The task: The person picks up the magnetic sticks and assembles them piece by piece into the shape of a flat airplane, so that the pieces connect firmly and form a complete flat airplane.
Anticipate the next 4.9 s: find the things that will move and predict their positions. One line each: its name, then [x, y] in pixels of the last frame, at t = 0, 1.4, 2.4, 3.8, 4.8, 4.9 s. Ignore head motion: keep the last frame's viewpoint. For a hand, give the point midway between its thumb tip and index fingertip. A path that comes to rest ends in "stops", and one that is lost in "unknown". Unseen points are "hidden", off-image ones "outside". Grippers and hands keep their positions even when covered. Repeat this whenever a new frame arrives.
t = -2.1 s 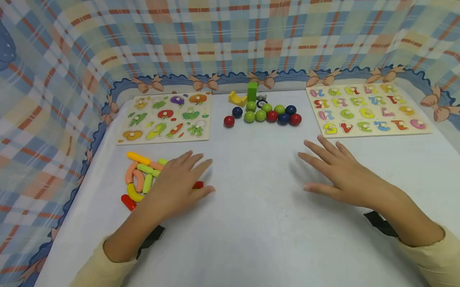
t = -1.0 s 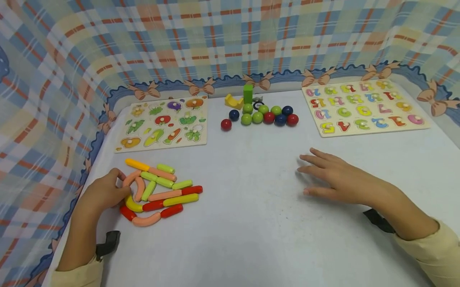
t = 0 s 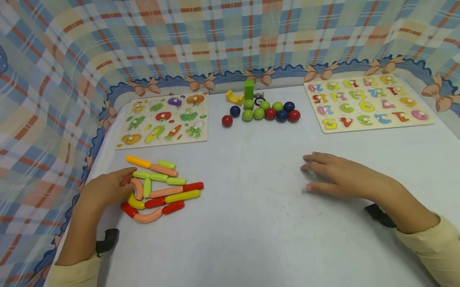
pink curved magnetic stick: [126, 178] [239, 153] [236, 156] stops
pink curved magnetic stick: [139, 187] [139, 187] [138, 188] [222, 194] [233, 193] [233, 195]
left hand: [137, 178] [237, 159] [140, 190] [219, 204] [235, 197] [237, 197]

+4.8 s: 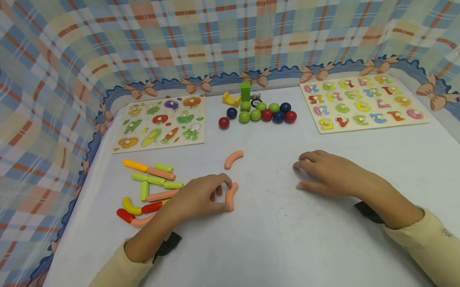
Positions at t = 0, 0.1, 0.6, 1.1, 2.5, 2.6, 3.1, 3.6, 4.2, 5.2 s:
pink curved magnetic stick: [231, 195] [231, 197] [237, 193] [236, 183] stops
short light green magnetic stick: [173, 185] [173, 185] [173, 185] [173, 185] [173, 185] [173, 185] [174, 184] [185, 177] [223, 162] [255, 155]
left hand: [232, 199] [235, 199] [240, 196] [240, 187] [192, 184] [179, 185] [177, 183] [186, 181] [221, 166] [252, 157]
right hand: [296, 177] [292, 172] [249, 152] [238, 155] [250, 155] [254, 154] [260, 155] [259, 155] [260, 155] [275, 144]

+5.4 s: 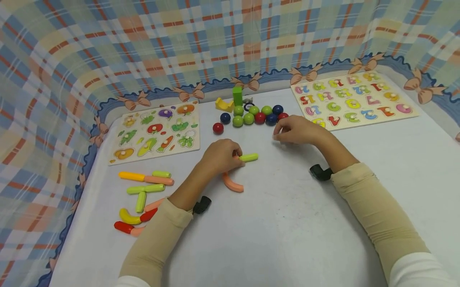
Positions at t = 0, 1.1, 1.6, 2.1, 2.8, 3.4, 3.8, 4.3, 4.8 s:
red magnetic ball: [283, 116] [285, 120] [285, 119] [285, 119] [277, 143] [262, 154] stops
left hand: [244, 161] [247, 162] [253, 162] [250, 161] [244, 161] [246, 162] [244, 160] [190, 163] [171, 174]
right hand: [275, 137] [281, 121] [281, 121] [281, 122] [275, 148] [258, 160] [260, 158] [275, 142] [274, 139]

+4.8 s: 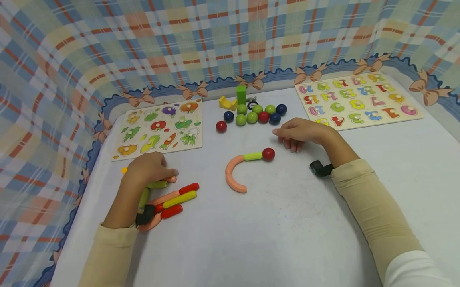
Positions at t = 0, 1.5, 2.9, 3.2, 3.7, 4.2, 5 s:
red magnetic ball: [268, 154] [268, 154] [269, 152] [268, 156] [266, 157] [260, 153] [259, 154]
short light green magnetic stick: hidden [242, 146] [264, 146] [266, 143] [265, 144] [256, 140] [255, 141]
dark blue magnetic ball: [275, 119] [275, 119] [275, 119] [274, 120] [265, 133] [254, 130] [252, 130]
left hand: [174, 172] [248, 139] [276, 153] [274, 156] [272, 158] [266, 155] [242, 154]
right hand: [277, 138] [280, 137] [280, 115] [275, 120] [267, 132] stops

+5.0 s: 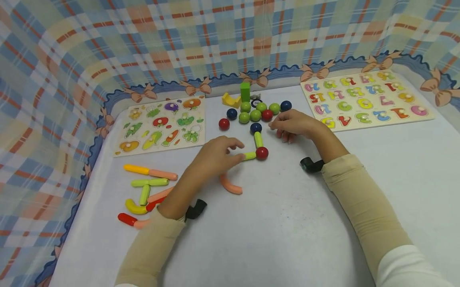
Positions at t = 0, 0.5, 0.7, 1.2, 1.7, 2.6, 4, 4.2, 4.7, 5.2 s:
yellow curved magnetic stick: [134, 209] [134, 209] [133, 204] [136, 195] [134, 184] [241, 126] [274, 126] stops
dark blue magnetic ball: [286, 106] [286, 106] [286, 106] [286, 106] [286, 106] [286, 106] [286, 106] [286, 106] [286, 107] [289, 129]
left hand: [245, 154] [148, 198] [148, 203] [145, 195] [140, 187] [240, 132] [267, 128] stops
right hand: [273, 130] [272, 130] [273, 129] [274, 129] [274, 128] [280, 124] [289, 120] [288, 118] [287, 107] [292, 133]

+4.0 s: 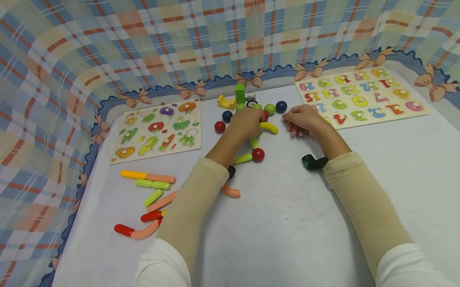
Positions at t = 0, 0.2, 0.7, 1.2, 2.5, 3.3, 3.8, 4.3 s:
dark blue magnetic ball: [281, 106] [281, 106] [281, 107] [285, 129] [281, 132] stops
left hand: [263, 129] [263, 129] [264, 130] [265, 128] [237, 150] [142, 178] [140, 177] [144, 166]
right hand: [284, 120] [283, 119] [282, 107] [287, 133] [289, 138] stops

